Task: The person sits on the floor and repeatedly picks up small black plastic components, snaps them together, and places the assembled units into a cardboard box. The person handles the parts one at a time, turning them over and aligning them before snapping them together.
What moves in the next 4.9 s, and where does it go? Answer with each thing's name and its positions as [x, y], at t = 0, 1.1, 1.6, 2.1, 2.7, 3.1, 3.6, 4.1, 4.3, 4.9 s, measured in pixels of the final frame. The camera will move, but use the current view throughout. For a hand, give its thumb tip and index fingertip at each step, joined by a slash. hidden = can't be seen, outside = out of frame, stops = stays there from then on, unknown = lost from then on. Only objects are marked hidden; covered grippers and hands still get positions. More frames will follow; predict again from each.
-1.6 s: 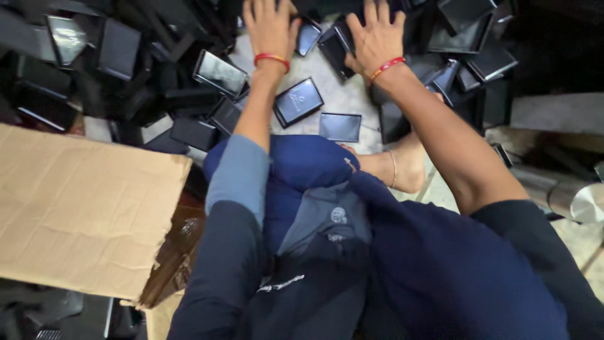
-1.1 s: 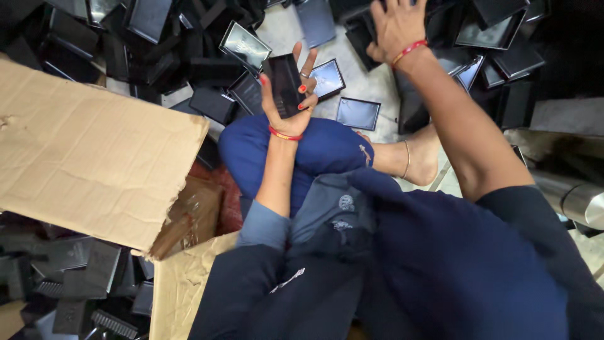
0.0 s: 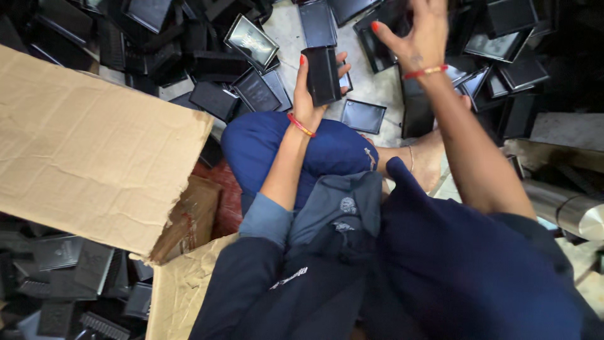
black plastic case half: [322, 76] [375, 104] [327, 81] stops
black plastic case half: hidden [380, 98] [326, 79] stops
black plastic case half: [251, 42] [251, 42] [251, 42] [258, 22] [293, 92] [322, 80] [368, 87] [367, 93] [369, 92] [392, 82]
black plastic case half: hidden [396, 32] [396, 32] [396, 26] [353, 12] [329, 40] [414, 60] [375, 89] [373, 89] [394, 79]
left hand: [300, 57]/[334, 50] [379, 114]/[373, 90] [317, 61]/[301, 40] [259, 17]/[248, 10] [249, 76]/[288, 49] [296, 65]/[308, 45] [350, 63]/[370, 40] [353, 65]/[361, 45] [366, 70]/[363, 46] [373, 106]/[365, 77]

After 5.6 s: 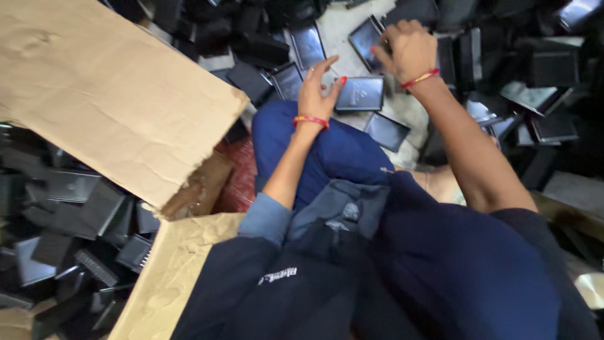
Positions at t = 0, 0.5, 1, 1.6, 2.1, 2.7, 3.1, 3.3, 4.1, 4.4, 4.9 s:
ribbed black plastic case half: [369, 42] [322, 48] [321, 57] [356, 108] [381, 119] [390, 122] [371, 93] [377, 94] hidden hidden hidden
black plastic case half: [411, 11] [411, 11] [391, 34] [376, 111] [389, 115] [393, 117] [371, 90] [378, 91] hidden hidden hidden
stack of black plastic cases: [358, 98] [358, 98] [358, 98] [358, 98] [358, 98] [358, 98] [363, 98] [368, 97] [363, 78] [365, 72] [360, 80]
left hand: [342, 82]/[336, 57] [331, 63]/[316, 37] [300, 54]/[333, 47] [356, 101]/[353, 60] [382, 108]/[371, 69] [375, 121]/[366, 99] [361, 90]/[334, 66] [366, 91]/[339, 73] [359, 113]/[351, 39] [355, 119]/[337, 41] [362, 108]/[347, 32]
right hand: [375, 54]/[386, 47] [352, 50]/[355, 44] [384, 15]/outside [381, 91]/[382, 54] [392, 100]/[391, 64] [417, 89]/[417, 91] [380, 78]/[384, 71] [388, 85]/[382, 75] [362, 99]/[368, 48] [367, 88]/[371, 49] [361, 92]/[364, 52]

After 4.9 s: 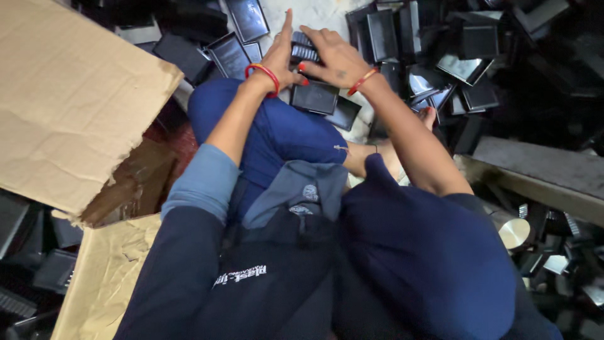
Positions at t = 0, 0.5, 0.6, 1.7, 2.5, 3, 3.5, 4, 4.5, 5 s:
stack of black plastic cases: [306, 52] [311, 57] [311, 58] [308, 67] [310, 61] [260, 38] hidden hidden hidden hidden
black plastic case half: [343, 112] [343, 112] [343, 112] [343, 112] [343, 112] [343, 112] [343, 112] [351, 115] [338, 115] [447, 86]
left hand: [310, 84]/[288, 0] [312, 89]/[305, 65] [309, 92]/[295, 66] [295, 94]/[306, 21] [304, 91]/[313, 20] [319, 65]/outside unknown
right hand: [307, 65]/[308, 22] [312, 79]/[317, 19] [313, 77]/[321, 19] [299, 82]/[313, 22] [311, 97]/[320, 24] [326, 75]/[312, 0] [389, 37]/[421, 5] [351, 108]/[354, 99] [338, 129]/[346, 120] [429, 106]/[444, 65]

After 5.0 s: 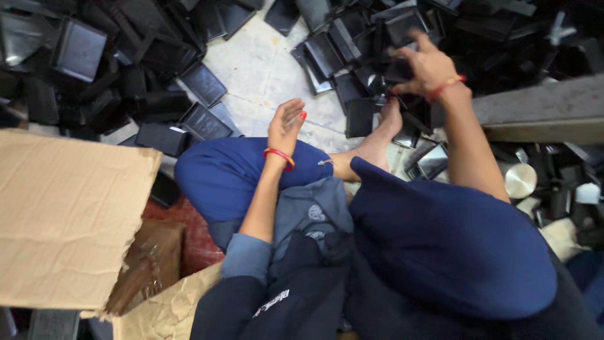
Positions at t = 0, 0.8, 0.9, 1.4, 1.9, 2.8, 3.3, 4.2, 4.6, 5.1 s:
black plastic case half: hidden hidden hidden [291, 123] [290, 124] [312, 128] [270, 98] [261, 83] [242, 94] [242, 94]
black plastic case half: hidden hidden hidden [315, 159] [306, 115] [323, 124] [266, 99] [262, 88] [248, 95] [248, 95]
ribbed black plastic case half: hidden hidden hidden hidden hidden hidden hidden [286, 14] [275, 46] [273, 94]
black plastic case half: hidden hidden hidden hidden hidden hidden hidden outside [306, 48] [301, 72]
left hand: [302, 115]/[297, 100] [316, 129]/[309, 104] [315, 129]/[309, 106] [292, 108]/[304, 98] [280, 104]/[292, 93] [329, 133]/[319, 111] [274, 100]/[261, 82] [272, 101]/[259, 81] [285, 90]/[261, 54] [264, 77]/[279, 67]
right hand: [395, 93]/[392, 53] [388, 111]/[386, 80] [381, 112]/[387, 82] [327, 163]/[302, 140] [307, 99]/[298, 87] [318, 102]/[330, 105] [307, 71]/[323, 64] [300, 42]/[293, 0] [324, 62]/[313, 45] [318, 87]/[305, 63]

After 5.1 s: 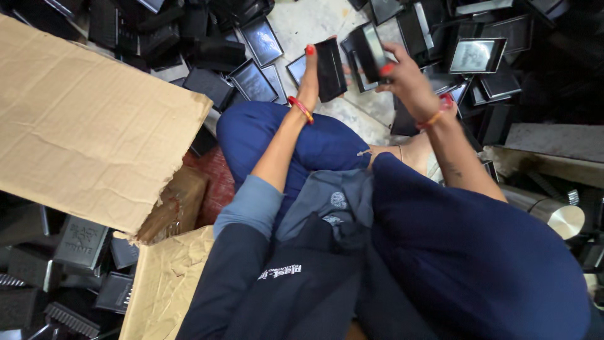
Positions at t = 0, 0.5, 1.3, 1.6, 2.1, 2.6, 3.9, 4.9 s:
ribbed black plastic case half: [329, 69] [338, 83] [362, 76] [338, 68] [311, 59] stops
black plastic case half: [368, 52] [366, 75] [366, 73] [341, 66] [311, 57] stops
black plastic case half: [359, 74] [359, 74] [359, 74] [359, 74] [366, 67] [364, 99] hidden hidden
black plastic case half: hidden hidden hidden hidden hidden hidden [378, 60] [325, 98]
left hand: [323, 49]/[339, 42] [328, 61]/[341, 54] [359, 95]/[356, 71] [325, 73]/[315, 56] [307, 70]/[292, 44] [313, 59]/[311, 38] [356, 95]/[342, 44] [315, 96]/[336, 72]
right hand: [378, 72]/[370, 43] [362, 66]/[366, 44] [369, 69]/[374, 54] [346, 66]/[347, 57] [355, 68]/[368, 32] [360, 109]/[364, 85] [374, 81]/[386, 58] [393, 52]/[400, 45]

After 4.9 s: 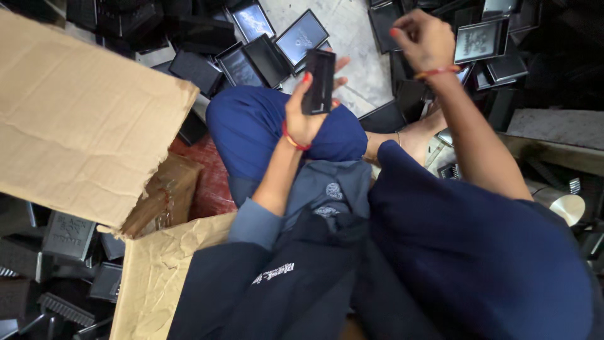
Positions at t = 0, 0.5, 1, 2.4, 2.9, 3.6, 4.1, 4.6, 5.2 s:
black plastic case half: [319, 82] [322, 71] [331, 77] [351, 82] [306, 38] [311, 33] stops
black plastic case half with logo: [408, 33] [356, 50] [347, 72] [356, 79] [306, 36] [311, 31] stops
ribbed black plastic case half: hidden hidden hidden hidden hidden hidden [378, 18] outside [351, 84]
left hand: [308, 79]/[331, 53] [304, 64]/[327, 56] [324, 68]/[328, 50] [352, 97]/[347, 61] [308, 32]/[295, 15] [261, 53]/[248, 24] [264, 25]/[258, 3] [267, 11]/outside [365, 102]/[369, 40]
right hand: [391, 31]/[399, 24] [376, 64]/[383, 24] [348, 75]/[357, 38] [352, 84]/[352, 58] [316, 29]/[321, 4] [375, 58]/[364, 31] [365, 40]/[379, 15] outside [402, 112]/[365, 70]

